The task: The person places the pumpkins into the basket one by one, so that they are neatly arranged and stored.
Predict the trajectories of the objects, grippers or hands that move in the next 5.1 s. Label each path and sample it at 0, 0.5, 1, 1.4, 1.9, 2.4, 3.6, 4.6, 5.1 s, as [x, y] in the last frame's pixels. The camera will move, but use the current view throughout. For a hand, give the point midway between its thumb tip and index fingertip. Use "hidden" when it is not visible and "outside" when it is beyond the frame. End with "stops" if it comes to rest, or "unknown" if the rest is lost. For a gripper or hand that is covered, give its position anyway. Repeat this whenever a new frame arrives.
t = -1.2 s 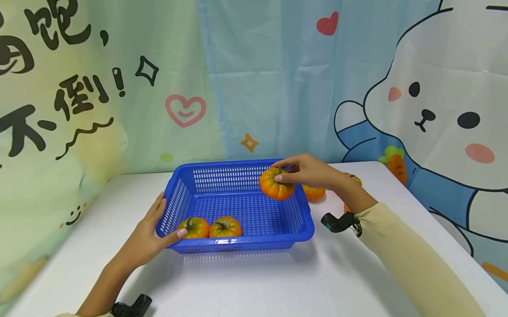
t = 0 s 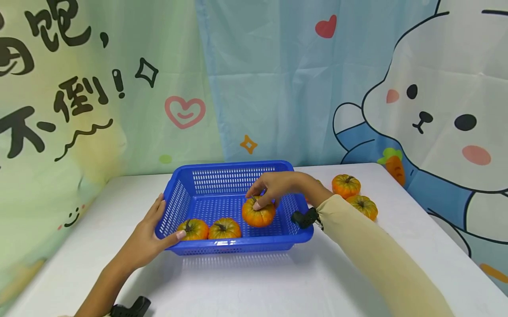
small orange pumpkin: [259, 211] [259, 225] stops
right hand: [256, 202] [255, 218] [255, 224] [252, 215] [258, 188] [277, 175] [304, 170] [315, 176] [313, 181]

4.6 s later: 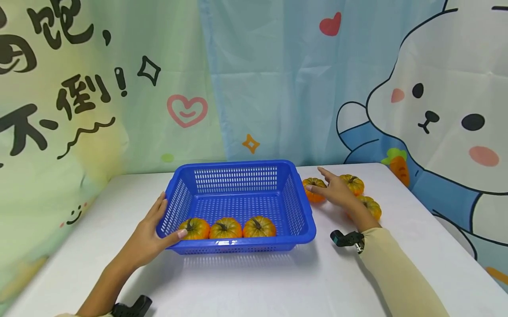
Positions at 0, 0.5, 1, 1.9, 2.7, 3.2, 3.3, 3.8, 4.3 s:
small orange pumpkin: [314, 190] [314, 190] [311, 192] [310, 187] [309, 166] [301, 159] [299, 157] [280, 156] [268, 151]
right hand: [317, 175] [315, 181] [315, 182] [316, 175] [318, 157] [310, 149] [308, 148] [290, 147] [276, 142]

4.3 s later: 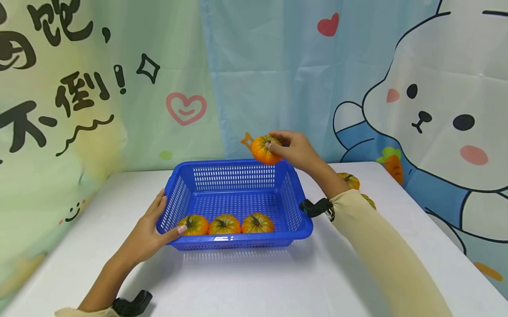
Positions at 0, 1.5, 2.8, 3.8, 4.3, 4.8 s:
small orange pumpkin: [267, 150] [211, 192] [212, 207] [199, 205] stops
right hand: [274, 141] [215, 183] [220, 199] [218, 200] [220, 194] [216, 184]

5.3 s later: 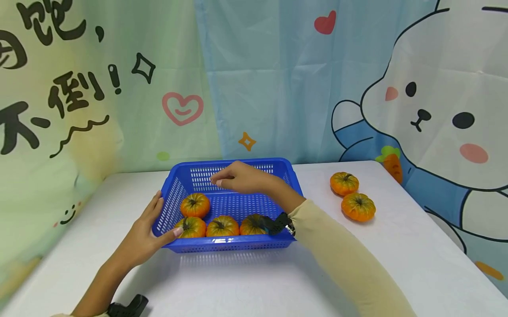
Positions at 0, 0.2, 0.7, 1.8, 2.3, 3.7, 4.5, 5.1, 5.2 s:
small orange pumpkin: [358, 207] [358, 207] [358, 207] [358, 207] [358, 207] [352, 202] [331, 191] [317, 174] [315, 173]
right hand: [221, 182] [229, 176] [263, 168] [350, 176] [360, 185] [356, 190] [334, 179] [321, 163] [318, 162]

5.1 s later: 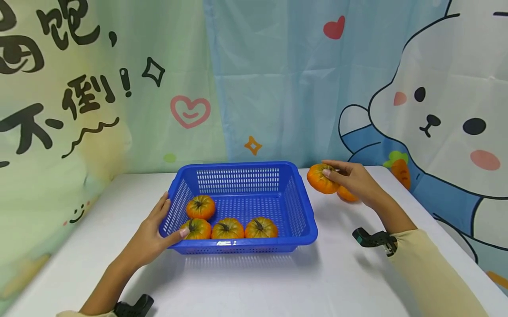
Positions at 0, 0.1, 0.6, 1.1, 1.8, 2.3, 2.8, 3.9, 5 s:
small orange pumpkin: [324, 178] [321, 177] [309, 171] [291, 167] [270, 169] [253, 179] [241, 190] [233, 208] [232, 208]
right hand: [328, 167] [324, 165] [312, 160] [295, 157] [272, 159] [253, 170] [243, 182] [245, 198] [255, 187]

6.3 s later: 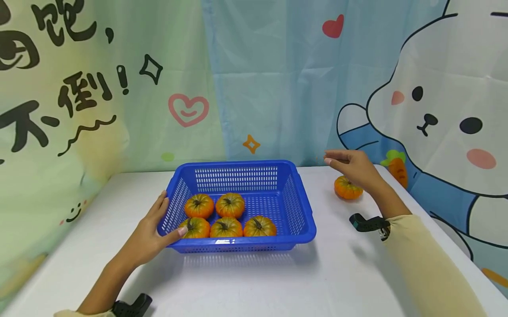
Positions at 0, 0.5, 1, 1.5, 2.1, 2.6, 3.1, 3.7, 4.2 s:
small orange pumpkin: [348, 188] [348, 188] [348, 188] [347, 188] [341, 188] [330, 180] [320, 171] [304, 164] [284, 168]
right hand: [329, 157] [357, 161] [358, 170] [353, 176] [347, 177] [335, 169] [324, 160] [309, 155] [289, 157]

